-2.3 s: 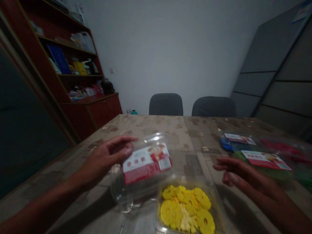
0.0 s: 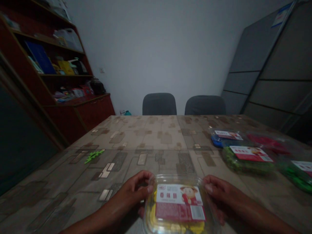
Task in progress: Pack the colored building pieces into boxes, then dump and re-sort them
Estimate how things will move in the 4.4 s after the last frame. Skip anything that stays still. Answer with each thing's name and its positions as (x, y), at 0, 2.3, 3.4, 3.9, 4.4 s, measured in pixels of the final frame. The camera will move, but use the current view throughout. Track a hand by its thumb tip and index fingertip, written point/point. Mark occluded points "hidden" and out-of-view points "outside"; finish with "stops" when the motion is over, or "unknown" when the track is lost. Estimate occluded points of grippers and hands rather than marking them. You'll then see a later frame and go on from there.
left hand: (157, 187)/(155, 184) (158, 193)/(158, 182) (155, 199)/(158, 190) (155, 201)/(156, 191) (153, 201)/(149, 194)
right hand: (203, 184)/(204, 195) (202, 172)/(203, 188) (196, 175)/(200, 191) (194, 174)/(201, 190) unknown

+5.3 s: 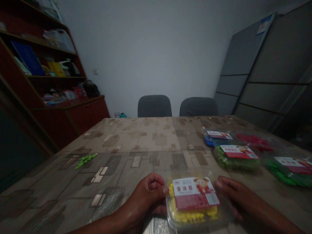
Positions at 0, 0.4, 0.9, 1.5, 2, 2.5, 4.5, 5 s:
clear lid with cartoon figure label: (195, 194) (194, 193) (193, 192) (195, 193) (196, 198) (193, 194) (269, 186) (270, 186)
clear plastic tray for yellow pieces: (195, 205) (194, 205) (194, 204) (194, 204) (195, 204) (192, 204) (269, 194) (264, 188)
bunch of yellow building pieces: (193, 208) (193, 208) (192, 207) (192, 207) (191, 204) (192, 208) (262, 197) (260, 196)
left hand: (171, 188)/(163, 186) (168, 191)/(163, 173) (175, 221)/(170, 178) (170, 198)/(167, 179) (170, 190)/(162, 173) (170, 185)/(166, 177) (239, 171)/(227, 169) (222, 156)/(214, 143)
right hand: (213, 179)/(222, 197) (214, 176)/(218, 194) (211, 176)/(213, 185) (211, 178)/(213, 184) (211, 177)/(215, 189) (211, 175)/(215, 189) (300, 169)/(294, 173) (255, 143)/(249, 143)

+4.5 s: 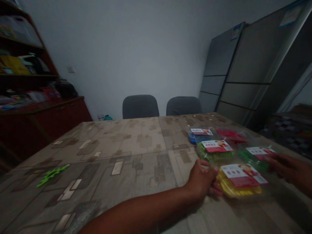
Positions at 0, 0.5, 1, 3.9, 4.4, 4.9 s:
small cluster of light green pieces: (53, 174) (53, 174) (53, 174) (144, 209) (213, 160) (234, 139)
left hand: (217, 165)/(208, 164) (203, 153)/(197, 140) (205, 153)/(199, 141) (148, 208)/(143, 213) (194, 165)/(197, 160) (205, 157)/(210, 148)
right hand: (265, 157)/(261, 161) (231, 137)/(227, 138) (229, 139)/(226, 138) unknown

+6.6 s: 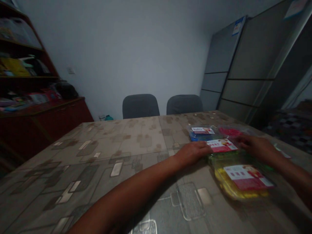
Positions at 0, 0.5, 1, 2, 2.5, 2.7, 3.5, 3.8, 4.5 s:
clear lid with cartoon figure label: (246, 177) (246, 177) (246, 177) (246, 177) (247, 178) (249, 179) (202, 183) (108, 176) (101, 162)
clear plastic tray for yellow pieces: (243, 185) (243, 185) (243, 185) (243, 185) (246, 190) (246, 190) (175, 204) (103, 192) (13, 188)
bunch of yellow building pieces: (239, 187) (239, 187) (239, 187) (239, 187) (239, 187) (240, 187) (184, 184) (113, 183) (10, 181)
left hand: (206, 155)/(215, 155) (207, 150)/(209, 151) (206, 150)/(206, 143) (217, 188)/(211, 174) (225, 184)/(220, 180) (222, 185)/(220, 182) (176, 203)/(171, 189) (87, 187)/(103, 169) outside
right hand: (238, 143)/(233, 142) (237, 143)/(230, 141) (230, 139)/(228, 139) (270, 172)/(266, 173) (269, 169)/(269, 177) (268, 170)/(272, 180) (217, 166)/(219, 172) (139, 155)/(145, 163) (125, 153)/(130, 154)

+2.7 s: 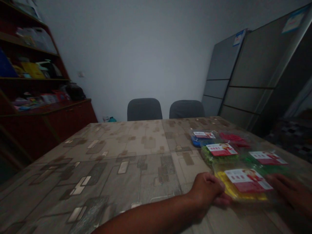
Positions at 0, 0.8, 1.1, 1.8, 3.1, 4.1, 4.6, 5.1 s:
clear lid with cartoon figure label: (246, 181) (203, 181) (123, 169) (112, 159) (109, 144) (4, 200) outside outside
clear plastic tray for yellow pieces: (243, 189) (190, 188) (127, 181) (41, 177) (76, 146) (53, 158) stops
bunch of yellow building pieces: (239, 190) (186, 182) (121, 179) (32, 171) (68, 193) stops
left hand: (222, 187)/(220, 183) (180, 196)/(175, 186) (103, 179)/(113, 165) (16, 182)/(22, 161) (61, 142)/(61, 144) (19, 190)/(26, 176) unknown
right hand: (266, 174)/(269, 184) (217, 168)/(219, 174) (147, 154)/(151, 162) (132, 152)/(136, 154) (133, 143)/(134, 143) (47, 205)/(31, 205) (139, 181)/(130, 185) (231, 149)/(230, 147)

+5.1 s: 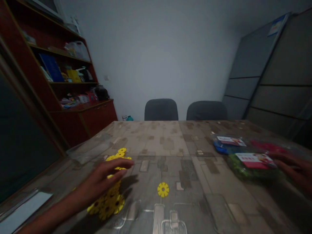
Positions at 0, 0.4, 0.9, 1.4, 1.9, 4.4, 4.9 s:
clear lid with food picture label: (254, 161) (254, 161) (242, 161) (224, 162) (180, 152) (160, 160) (160, 160)
clear plastic tray for light green pieces: (251, 170) (251, 170) (240, 170) (222, 171) (172, 169) (92, 146) hidden
bunch of light green building pieces: (249, 170) (249, 170) (240, 171) (220, 171) (170, 167) (109, 173) (109, 173)
left hand: (126, 170)/(130, 166) (220, 182)/(226, 176) (224, 164)/(218, 161) (206, 158)/(200, 162) (154, 158)/(151, 159) (83, 136)/(82, 134) unknown
right hand: (271, 161)/(267, 158) (267, 163)/(266, 158) (265, 161)/(264, 161) unknown

